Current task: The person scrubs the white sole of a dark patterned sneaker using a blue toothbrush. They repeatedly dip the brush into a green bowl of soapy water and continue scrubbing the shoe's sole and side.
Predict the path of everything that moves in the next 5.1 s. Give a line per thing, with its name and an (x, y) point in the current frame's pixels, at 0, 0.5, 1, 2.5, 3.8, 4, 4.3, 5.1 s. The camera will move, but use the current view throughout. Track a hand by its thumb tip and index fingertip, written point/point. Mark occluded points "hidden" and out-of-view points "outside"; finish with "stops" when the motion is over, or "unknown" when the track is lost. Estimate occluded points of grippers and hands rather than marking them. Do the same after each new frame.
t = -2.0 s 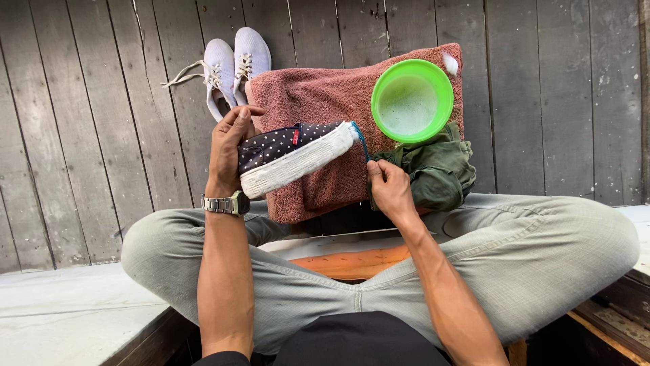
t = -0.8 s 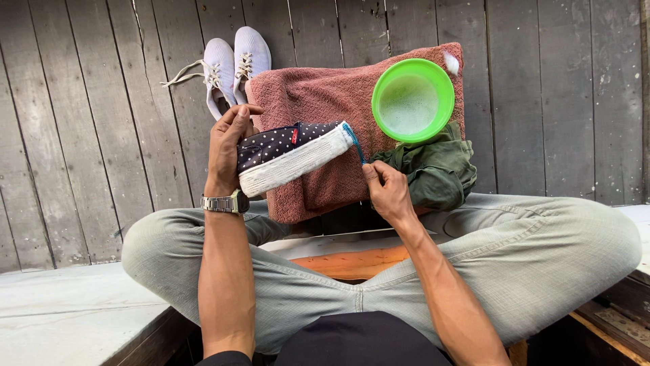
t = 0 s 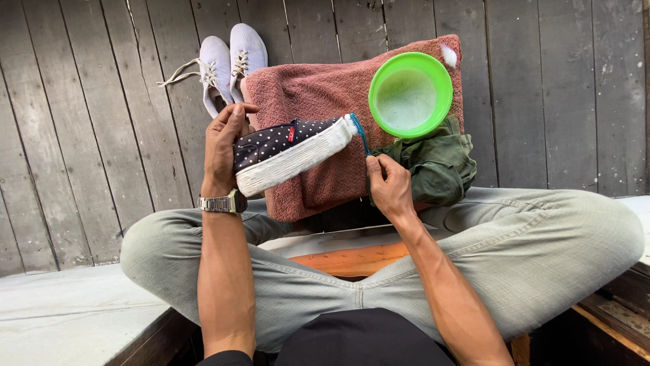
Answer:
blue toothbrush: (364, 138) (355, 146) (355, 146) (360, 142) (357, 146) (353, 149) (353, 148) (364, 143)
right hand: (376, 154)/(372, 176) (365, 160)/(364, 182) (366, 160)/(365, 181) (370, 158)/(373, 177) (366, 157)/(369, 177) (364, 161)/(365, 182) (364, 161)/(365, 183) (372, 158)/(370, 179)

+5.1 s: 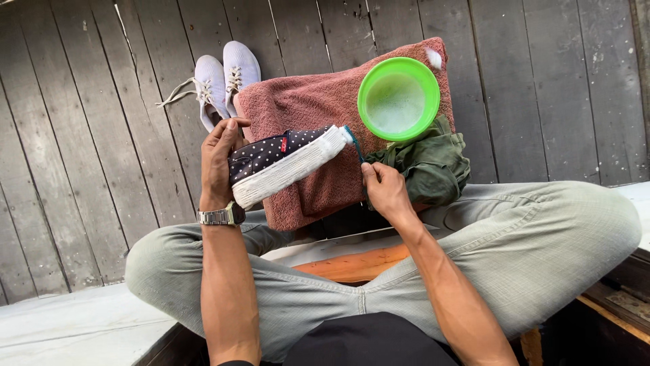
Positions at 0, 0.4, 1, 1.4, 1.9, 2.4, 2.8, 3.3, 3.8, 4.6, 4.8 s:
blue toothbrush: (357, 147) (355, 147) (346, 154) (349, 149) (346, 153) (353, 148) (354, 148) (352, 150) (337, 161) (351, 151) (353, 150)
right hand: (367, 162)/(366, 182) (363, 164)/(367, 182) (358, 166)/(360, 186) (361, 164)/(361, 185) (357, 170)/(359, 187) (365, 163)/(368, 184) (367, 164)/(366, 183) (362, 167)/(363, 183) (351, 175)/(352, 194) (361, 169)/(361, 184) (364, 170)/(363, 185)

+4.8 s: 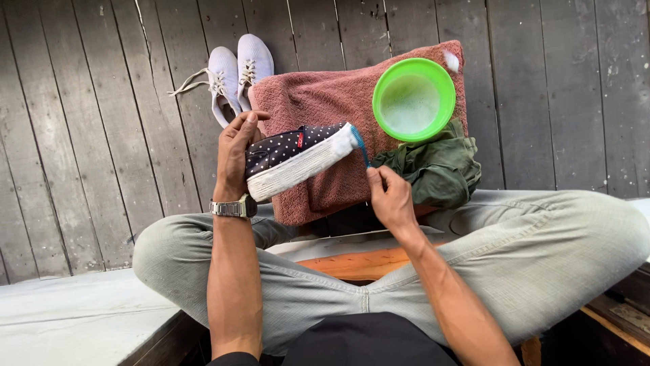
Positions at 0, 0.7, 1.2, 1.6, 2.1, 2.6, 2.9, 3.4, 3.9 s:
blue toothbrush: (364, 149) (362, 160) (358, 159) (355, 165) (356, 166) (356, 165) (350, 166) (355, 165) (366, 155)
left hand: (252, 116)/(266, 116) (262, 121)/(275, 122) (263, 123)/(275, 125) (263, 126)/(274, 126) (263, 124)/(275, 126) (262, 124)/(274, 124) (260, 122)/(271, 123) (264, 122)/(276, 124) (264, 123)/(277, 124)
right hand: (374, 170)/(372, 185) (374, 178)/(372, 196) (371, 178)/(369, 196) (367, 187)/(367, 202) (367, 186)/(367, 202) (368, 184)/(368, 202) (362, 184)/(364, 199) (366, 186)/(367, 201) (377, 176)/(375, 193)

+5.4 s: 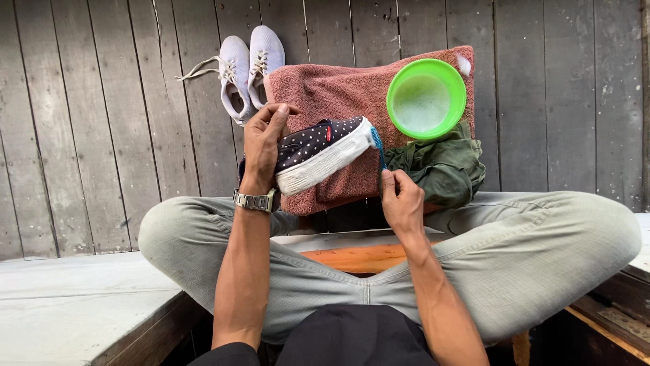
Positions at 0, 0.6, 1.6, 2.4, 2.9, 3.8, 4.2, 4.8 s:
blue toothbrush: (381, 150) (368, 159) (333, 197) (344, 195) (346, 187) (350, 176) (362, 164) (366, 160)
right hand: (392, 171)/(385, 188) (377, 181)/(373, 194) (347, 219)/(352, 227) (358, 215)/(363, 224) (361, 208)/(359, 219) (362, 196)/(362, 209) (371, 186)/(369, 200) (373, 180)/(369, 194)

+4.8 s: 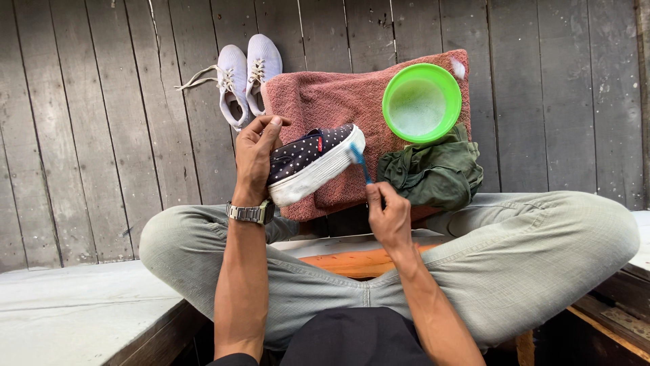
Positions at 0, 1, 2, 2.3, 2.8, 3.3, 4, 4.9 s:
blue toothbrush: (364, 165) (436, 98) (427, 113) (417, 116) (424, 108) (424, 118) (443, 127) (421, 129)
right hand: (372, 185)/(368, 198) (451, 121)/(453, 127) (439, 131)/(444, 134) (424, 138)/(434, 133) (434, 133)/(442, 134) (437, 138)/(440, 138) (461, 148)/(463, 151) (443, 155)/(433, 162)

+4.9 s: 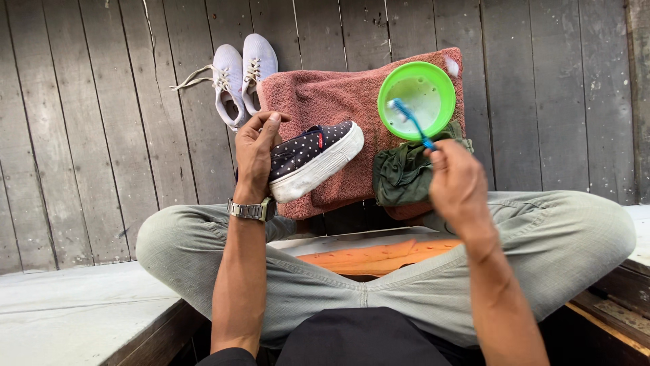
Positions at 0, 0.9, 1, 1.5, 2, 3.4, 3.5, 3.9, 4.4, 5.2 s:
blue toothbrush: (416, 124) (364, 162) (352, 178) (355, 172) (355, 174) (366, 163) (349, 184) (363, 167) (351, 182) (373, 159)
right hand: (438, 149)/(428, 156) (380, 182)/(380, 191) (365, 194)/(369, 201) (372, 189)/(372, 200) (368, 191)/(370, 202) (383, 179)/(378, 190) (365, 199)/(364, 205) (378, 182)/(376, 191) (364, 199)/(363, 203) (385, 181)/(382, 193)

